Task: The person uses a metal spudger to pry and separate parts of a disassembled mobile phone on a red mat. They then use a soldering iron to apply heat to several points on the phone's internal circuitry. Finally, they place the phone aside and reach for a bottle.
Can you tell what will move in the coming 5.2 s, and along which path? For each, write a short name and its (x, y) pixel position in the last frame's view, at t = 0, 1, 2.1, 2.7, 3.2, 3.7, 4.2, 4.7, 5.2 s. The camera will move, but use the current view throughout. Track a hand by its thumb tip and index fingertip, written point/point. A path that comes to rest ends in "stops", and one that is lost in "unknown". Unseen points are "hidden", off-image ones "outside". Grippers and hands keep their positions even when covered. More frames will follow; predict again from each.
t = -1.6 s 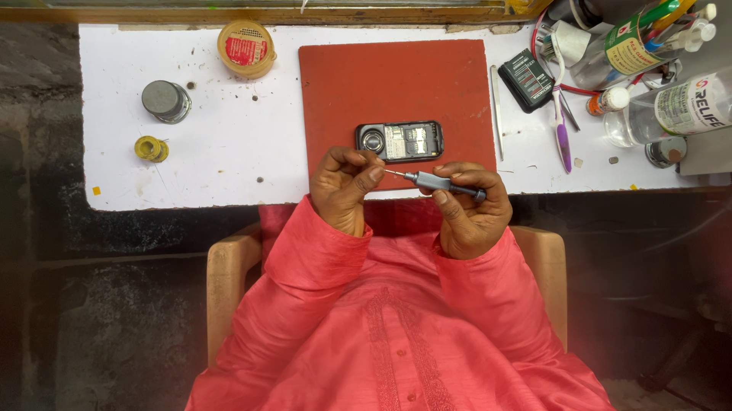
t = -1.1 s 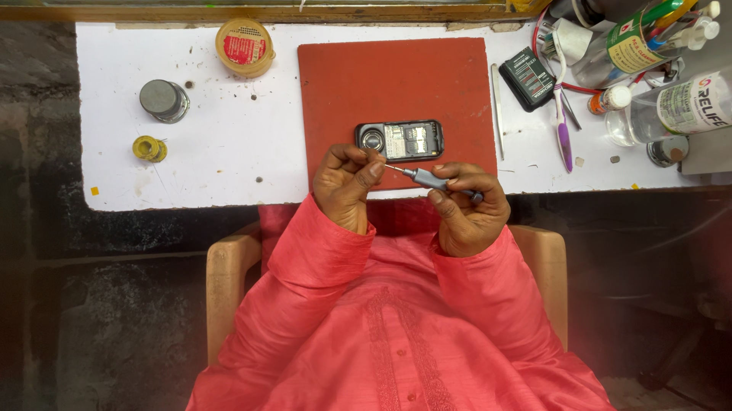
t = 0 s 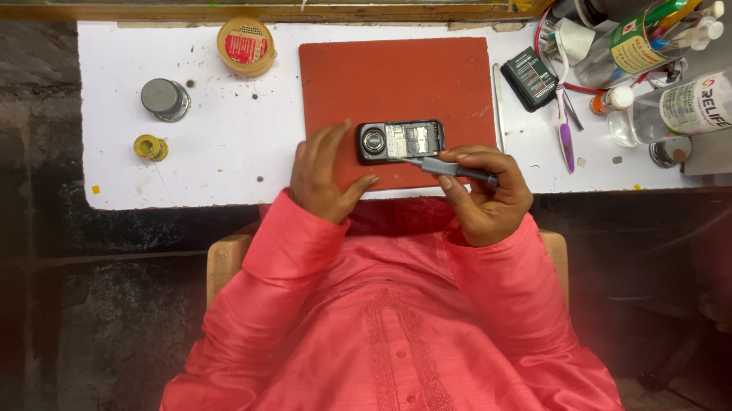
black keypad mobile phone: (400, 140) (417, 141) hidden (389, 137) (388, 140) (384, 141) (384, 137) (383, 135) (444, 120)
grey precision screwdriver: (446, 169) (419, 173) hidden hidden hidden hidden hidden hidden hidden
left hand: (375, 178)/(348, 127) (397, 172)/(381, 120) (391, 152)/(380, 112) (386, 152)/(364, 105) (385, 157)/(369, 104) (385, 161)/(375, 108) (383, 157)/(374, 109) (380, 154)/(374, 110) (379, 150)/(373, 112)
right hand: (445, 178)/(465, 158) (420, 181)/(424, 160) (380, 153)/(380, 138) (363, 167)/(366, 108) (376, 165)/(362, 120) (381, 156)/(377, 131) (375, 152)/(374, 125) (373, 154)/(370, 123) (367, 148)/(362, 124)

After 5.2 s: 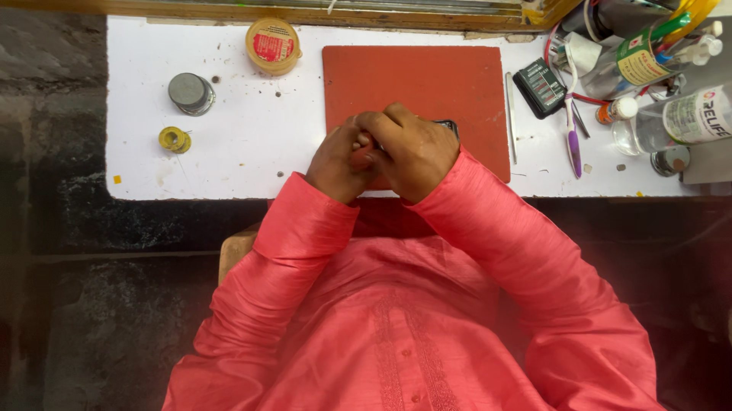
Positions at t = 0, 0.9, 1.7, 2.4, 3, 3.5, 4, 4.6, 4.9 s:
black keypad mobile phone: (446, 129) (403, 142) (403, 142) (403, 142) (403, 142) (403, 142) (405, 145) (419, 145) (419, 143)
grey precision screwdriver: hidden (373, 141) (457, 137) (438, 155) (441, 158) (439, 161) (462, 151) (430, 161) (425, 156)
left hand: (381, 156)/(377, 119) (260, 86)/(248, 93) (334, 137)/(314, 131) (376, 156)/(353, 143) (375, 157)/(353, 139) (378, 158)/(358, 143) (387, 176)/(362, 125) (401, 179)/(383, 128) (403, 178)/(385, 126)
right hand: (371, 154)/(367, 130) (360, 161)/(349, 114) (463, 139)/(488, 113) (446, 159)/(467, 135) (445, 165)/(468, 139) (437, 172)/(460, 149) (460, 160)/(493, 139) (426, 168)/(445, 149) (422, 161)/(437, 143)

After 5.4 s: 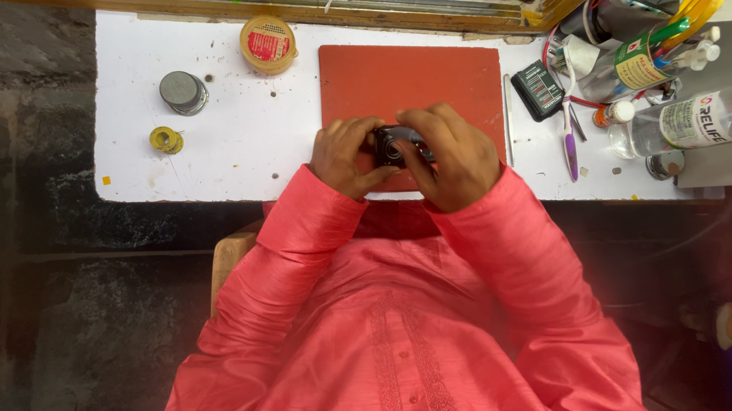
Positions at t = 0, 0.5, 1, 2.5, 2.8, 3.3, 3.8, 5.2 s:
black keypad mobile phone: (396, 147) (387, 149) (386, 151) (385, 145) (386, 145) (386, 144) (387, 143) (411, 143)
grey precision screwdriver: (406, 136) (381, 117) (375, 106) (378, 105) (377, 107) (381, 104) (380, 99) (442, 120)
left hand: (397, 171)/(380, 121) (394, 171)/(381, 124) (375, 112)/(343, 54) (381, 168)/(355, 84) (383, 167)/(354, 80) (385, 164)/(354, 79) (385, 162)/(355, 79) (387, 174)/(365, 90)
right hand: (402, 143)/(405, 117) (380, 126)/(361, 87) (339, 121)/(354, 65) (366, 110)/(361, 75) (368, 116)/(348, 70) (363, 108)/(357, 75) (363, 110)/(356, 69) (434, 128)/(451, 92)

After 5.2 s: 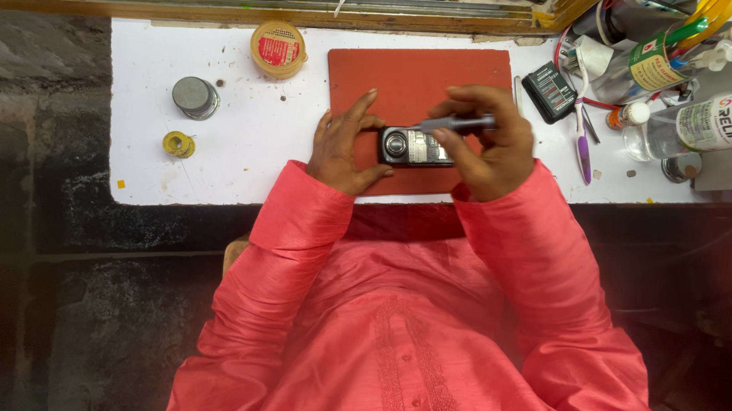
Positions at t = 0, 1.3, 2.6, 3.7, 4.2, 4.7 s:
black keypad mobile phone: (417, 146) (404, 96) (397, 138) (404, 145) (408, 143) (411, 142)
grey precision screwdriver: (448, 123) (567, 147) hidden (554, 139) stops
black phone battery: (551, 90) (551, 90) (532, 93) (525, 170) (483, 163) (422, 137)
left hand: (393, 177)/(371, 94) (391, 125)/(372, 75) (377, 162)/(367, 110) (386, 174)/(373, 118) (389, 173)/(376, 117) (395, 174)/(383, 117)
right hand: (440, 132)/(457, 96) (554, 146)/(583, 142) (554, 100)/(521, 65) (556, 153)/(544, 146) (463, 170)/(493, 133) (420, 148)/(427, 123)

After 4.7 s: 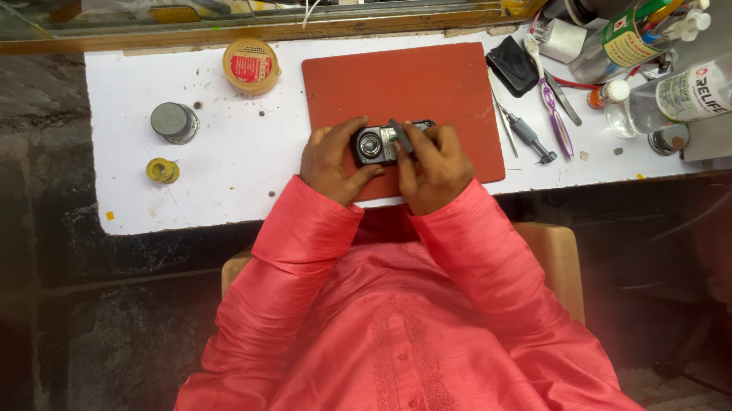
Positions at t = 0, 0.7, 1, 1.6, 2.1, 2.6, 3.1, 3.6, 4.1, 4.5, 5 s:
black keypad mobile phone: (395, 142) (392, 142) (384, 143) (363, 143) (360, 143) (366, 141) (375, 142) (379, 145) (377, 144) (373, 135) (533, 39)
black phone battery: (401, 137) (387, 146) (382, 146) (372, 140) (367, 141) (376, 139) (385, 139) hidden hidden hidden hidden
phone back cover: (512, 66) (512, 66) (512, 66) (512, 66) (512, 66) (482, 55) (480, 62) (393, 142) (393, 141) hidden hidden
left hand: (382, 175)/(364, 120) (374, 174)/(364, 122) (375, 178)/(358, 129) (358, 172)/(353, 119) (354, 172)/(342, 139) (357, 171)/(349, 130) (353, 169)/(341, 109) (358, 174)/(343, 114) (359, 173)/(343, 114) (356, 146)/(330, 89) (347, 139)/(324, 88)
right hand: (403, 147)/(407, 121) (386, 168)/(409, 126) (474, 153)/(490, 128) (470, 173)/(482, 159) (496, 135)/(503, 121) (468, 80)/(471, 52) (467, 89)/(476, 52) (411, 164)/(388, 140) (399, 166)/(382, 138) (400, 135)/(388, 117) (538, 59)/(554, 37)

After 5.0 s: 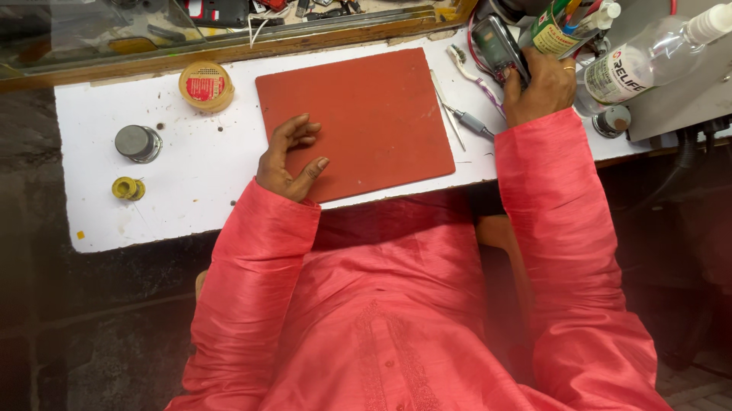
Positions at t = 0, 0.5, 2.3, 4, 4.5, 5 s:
black keypad mobile phone: (500, 49) (476, 63) stops
purple and white toothbrush: (484, 87) (484, 87) (484, 87) (474, 112) hidden hidden
left hand: (331, 157)/(305, 110) (326, 149)/(303, 104) (318, 145)/(301, 106) (323, 153)/(306, 116) stops
right hand: (509, 67)/(521, 45) (464, 126)/(470, 103) (548, 20)/(550, 14) (466, 115)/(468, 97) unknown

